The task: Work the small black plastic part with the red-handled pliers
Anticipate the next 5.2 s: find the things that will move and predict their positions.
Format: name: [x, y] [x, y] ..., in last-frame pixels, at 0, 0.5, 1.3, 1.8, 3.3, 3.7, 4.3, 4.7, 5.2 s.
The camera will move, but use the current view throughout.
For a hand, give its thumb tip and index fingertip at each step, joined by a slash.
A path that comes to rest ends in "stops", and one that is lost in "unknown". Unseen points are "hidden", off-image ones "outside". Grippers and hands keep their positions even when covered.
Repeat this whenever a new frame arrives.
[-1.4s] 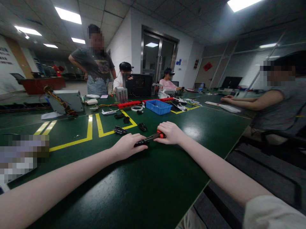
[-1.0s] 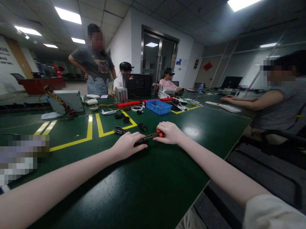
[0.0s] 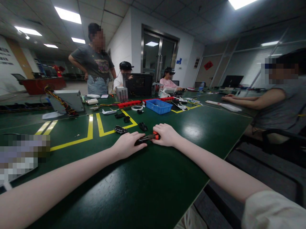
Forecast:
right hand: [151, 139]/[156, 134] [155, 137]/[156, 132] stops

